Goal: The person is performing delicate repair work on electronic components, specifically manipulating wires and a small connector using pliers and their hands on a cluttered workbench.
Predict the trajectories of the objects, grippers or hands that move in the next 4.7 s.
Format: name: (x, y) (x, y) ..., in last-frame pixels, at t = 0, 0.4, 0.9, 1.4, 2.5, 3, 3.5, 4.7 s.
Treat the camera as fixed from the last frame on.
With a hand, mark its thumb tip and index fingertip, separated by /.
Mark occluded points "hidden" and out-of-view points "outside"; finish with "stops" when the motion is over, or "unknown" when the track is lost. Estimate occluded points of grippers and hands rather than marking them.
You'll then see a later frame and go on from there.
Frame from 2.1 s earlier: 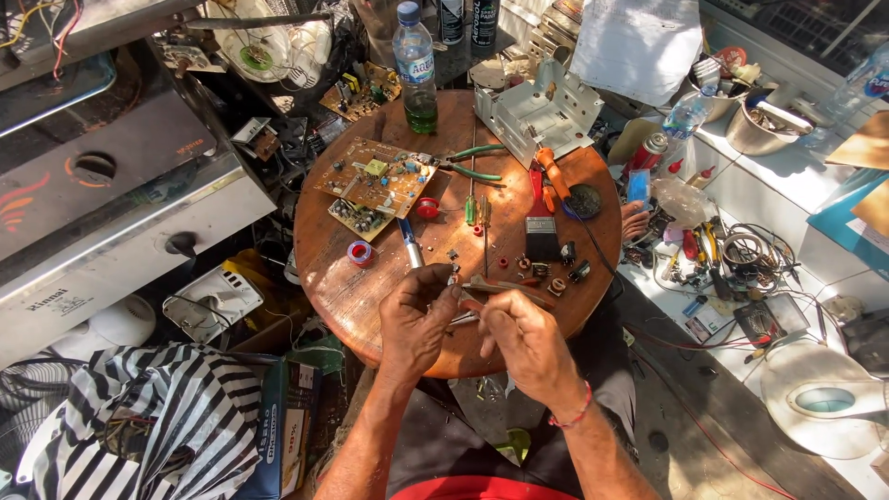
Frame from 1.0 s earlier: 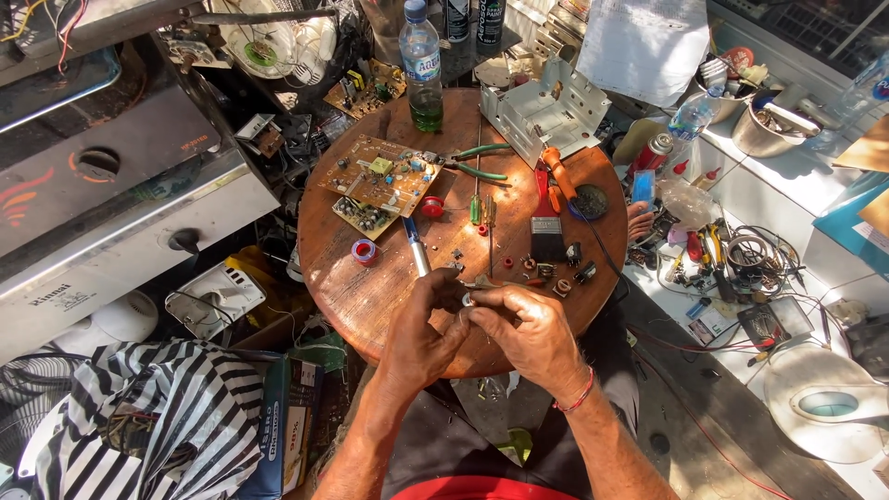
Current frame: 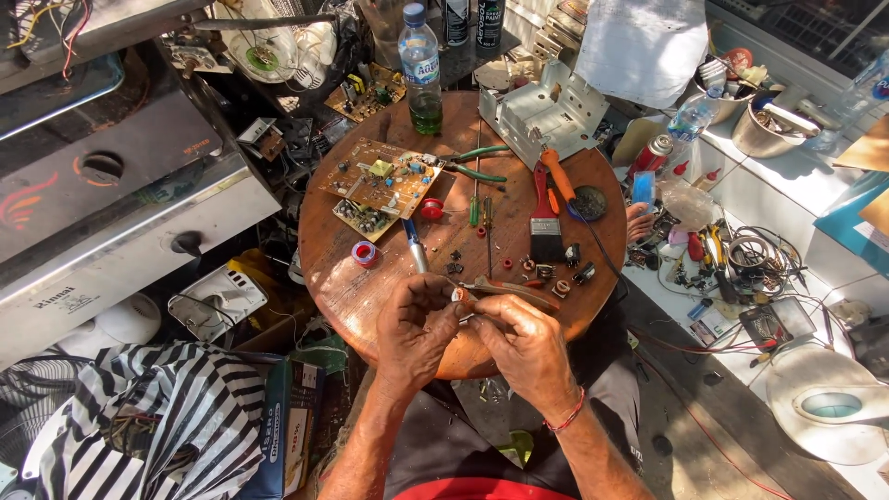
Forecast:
small ring-shaped coil core: (457, 294) (462, 300) (469, 302) (441, 285) (463, 300) (468, 306) (446, 289) hidden
left hand: (463, 313)/(444, 286) (468, 317)/(453, 292) (473, 312)/(465, 291) (446, 299)/(431, 279) (468, 310)/(453, 281) (474, 315)/(466, 297) (452, 307)/(437, 286) (457, 310)/(451, 294)
right hand: (476, 325)/(474, 310) (482, 317)/(480, 308) (485, 318)/(479, 321) (529, 362)/(508, 392) (472, 317)/(471, 293) (480, 346)/(480, 343) (482, 317)/(480, 305) (481, 345)/(461, 318)

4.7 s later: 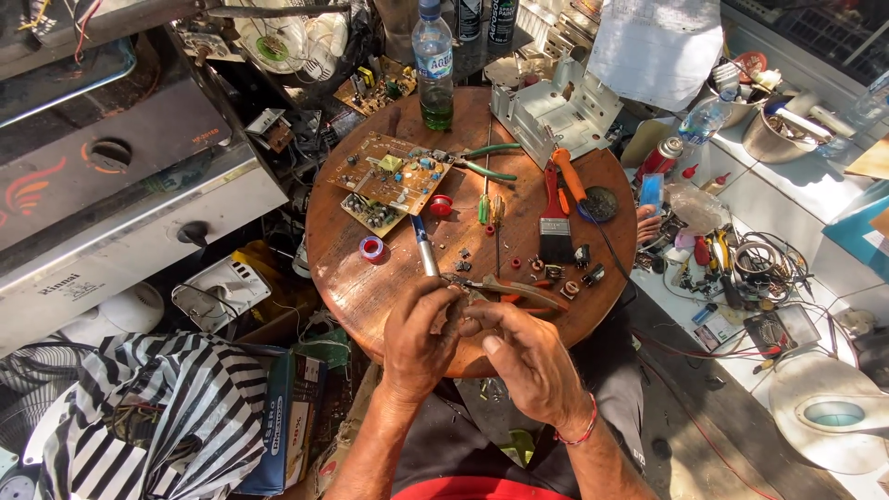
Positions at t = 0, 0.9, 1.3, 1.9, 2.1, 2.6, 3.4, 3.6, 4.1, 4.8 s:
small ring-shaped coil core: hidden (467, 294) (478, 303) (477, 313) (475, 314) (431, 280) (473, 305) (476, 308) (480, 316) (466, 307)
left hand: (462, 307)/(457, 291) (463, 305)/(469, 282) (476, 316)/(466, 278) (479, 327)/(470, 290) (481, 329)/(481, 300) (438, 286)/(435, 272) (480, 322)/(478, 299) (481, 323)/(477, 301) (487, 333)/(484, 311) (471, 316)/(472, 292)
right hand: (488, 344)/(468, 316) (488, 319)/(495, 285) (492, 318)/(493, 310) (489, 332)/(486, 313) (489, 323)/(486, 311) (517, 394)/(522, 392) (486, 336)/(483, 318) (501, 331)/(495, 321) (501, 327)/(507, 301) (502, 366)/(505, 375)

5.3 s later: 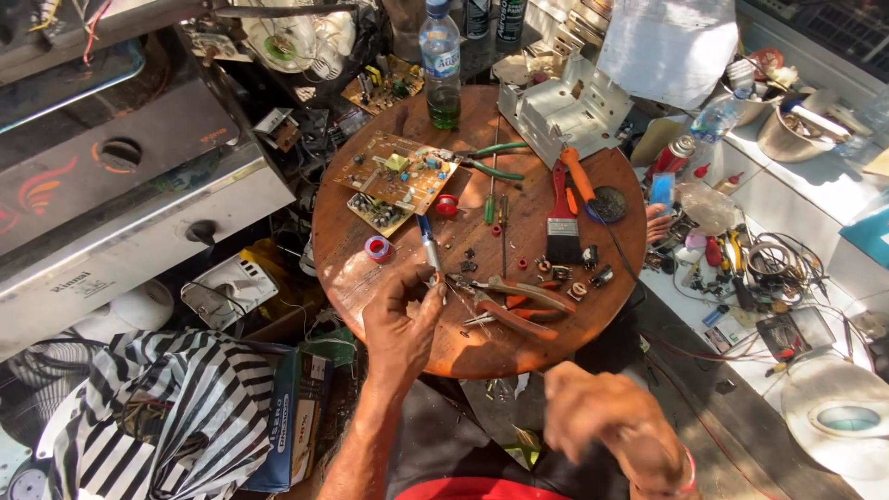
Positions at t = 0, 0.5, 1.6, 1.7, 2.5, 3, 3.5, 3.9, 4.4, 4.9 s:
small ring-shaped coil core: (436, 279) (477, 312) (490, 323) (488, 325) (482, 311) (454, 290) (477, 312) (486, 319) stops
thin copper wire: (476, 319) (487, 321) (500, 328) (498, 328) (500, 336) (501, 341) (489, 317) (496, 323) (493, 314) (491, 306)
left hand: (441, 291)/(434, 274) (479, 329)/(477, 305) (494, 341)/(492, 316) (492, 343)/(491, 315) (484, 331)/(485, 315) (459, 300)/(454, 281) (476, 326)/(476, 299) (491, 335)/(482, 298) (489, 336)/(487, 323) (489, 338)/(489, 306)
right hand: (625, 434)/(579, 460) (501, 333)/(490, 320) (503, 335)/(500, 329) (496, 339)/(495, 332) (487, 333)/(490, 323) (586, 448)/(578, 443) (496, 326)/(494, 315) (500, 331)/(502, 324) (489, 345)/(489, 328) (490, 352)/(496, 354)

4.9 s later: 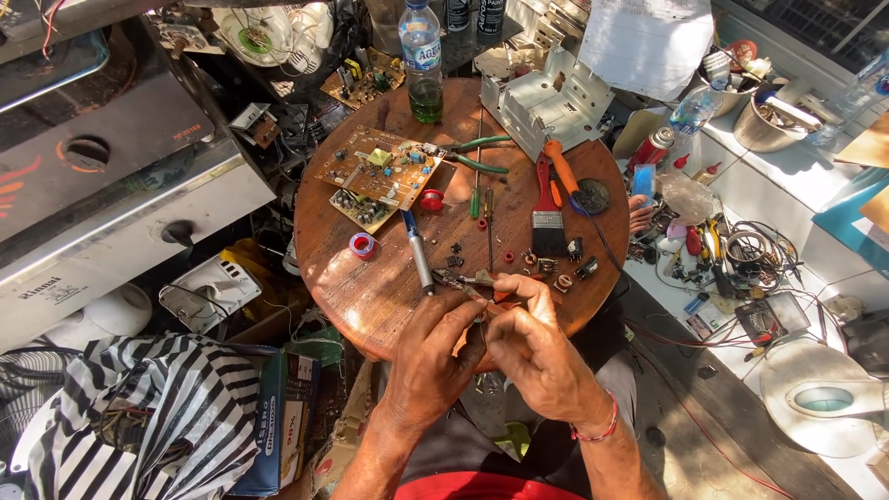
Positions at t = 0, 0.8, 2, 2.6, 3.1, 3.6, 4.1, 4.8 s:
small ring-shaped coil core: (479, 315) (413, 273) (483, 320) (480, 307) (448, 290) (437, 280) (466, 314) (486, 328)
thin copper wire: (485, 303) (446, 327) (494, 317) (487, 333) (481, 348) (477, 341) (487, 317) (507, 337)
left hand: (483, 335)/(482, 303) (422, 283)/(412, 267) (487, 335)/(483, 308) (479, 328)/(478, 305) (450, 302)/(445, 280) (442, 293)/(438, 273) (478, 327)/(471, 305) (487, 349)/(484, 333)
right hand: (484, 349)/(490, 351) (547, 437)/(570, 441) (500, 328)/(493, 327) (476, 336)/(484, 320) (544, 458)/(543, 436) (522, 432)/(519, 426) (499, 345)/(497, 334) (496, 344)/(498, 334)

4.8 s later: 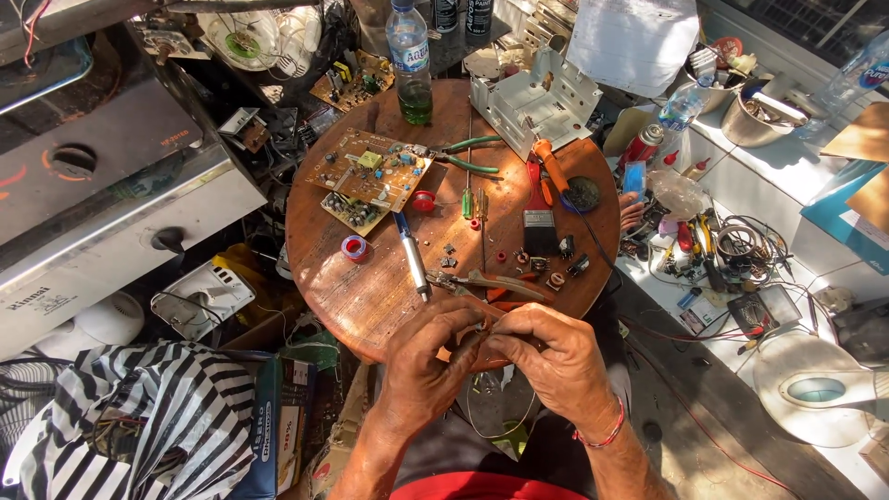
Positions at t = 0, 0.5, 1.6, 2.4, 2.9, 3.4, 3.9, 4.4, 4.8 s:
small ring-shaped coil core: (479, 328) (483, 318) (436, 284) (446, 291) (436, 288) (471, 317) (457, 321) (478, 333) (484, 336)
thin copper wire: (500, 336) (475, 342) (519, 345) (535, 340) (471, 305) (476, 319) (481, 333) (506, 389) (501, 367)
left hand: (481, 349)/(477, 333) (483, 345)/(479, 317) (443, 288)/(437, 275) (430, 292)/(440, 284) (436, 297)/(435, 281) (479, 330)/(473, 306) (459, 337)/(455, 314) (482, 351)/(478, 322) (489, 354)/(487, 327)
right hand: (489, 343)/(491, 334) (493, 332)/(489, 318) (696, 467)/(690, 472) (782, 413)/(767, 404) (753, 422)/(746, 413) (492, 365)/(495, 337) (495, 348)/(492, 337) (504, 353)/(501, 345) (509, 352)/(505, 347)

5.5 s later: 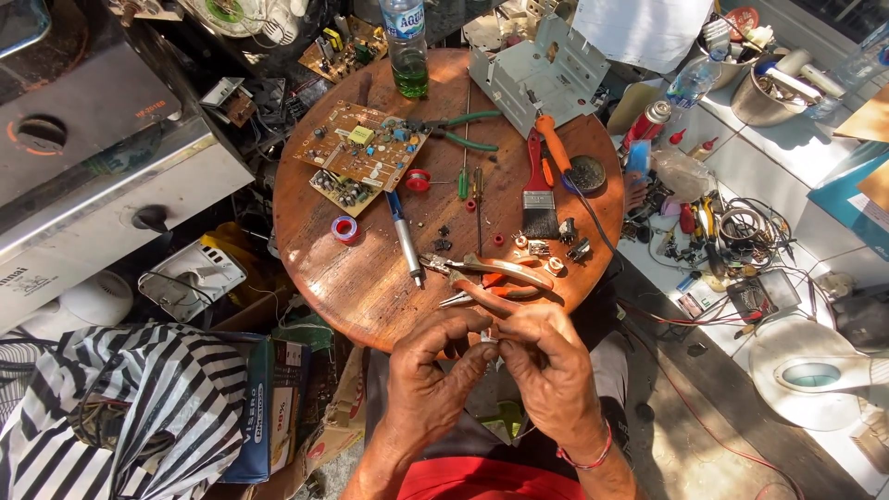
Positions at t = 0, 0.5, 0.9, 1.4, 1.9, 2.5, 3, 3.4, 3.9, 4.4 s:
small ring-shaped coil core: (488, 335) (485, 334) (489, 338) (496, 342) (491, 339) (473, 328) (466, 304) (456, 302) (439, 302) hidden
thin copper wire: (496, 365) (493, 362) (497, 359) (503, 357) (494, 355) (483, 352) (511, 363) (493, 358) (482, 337) hidden
left hand: (497, 353)/(489, 329) (490, 349)/(483, 323) (495, 354)/(490, 333) (504, 361)/(498, 338) (492, 349)/(490, 332) (479, 341)/(472, 308) (476, 321)/(470, 292) (466, 315)/(456, 287) (450, 308)/(439, 294) (399, 301)/(406, 302)
right hand: (496, 349)/(493, 330) (501, 344)/(502, 331) (502, 353)/(500, 340) (514, 349)/(525, 333) (507, 350)/(497, 335) (495, 379)/(493, 379) (552, 467)/(562, 451) (527, 456)/(545, 440) (548, 385)/(540, 392) (468, 302)/(477, 258)

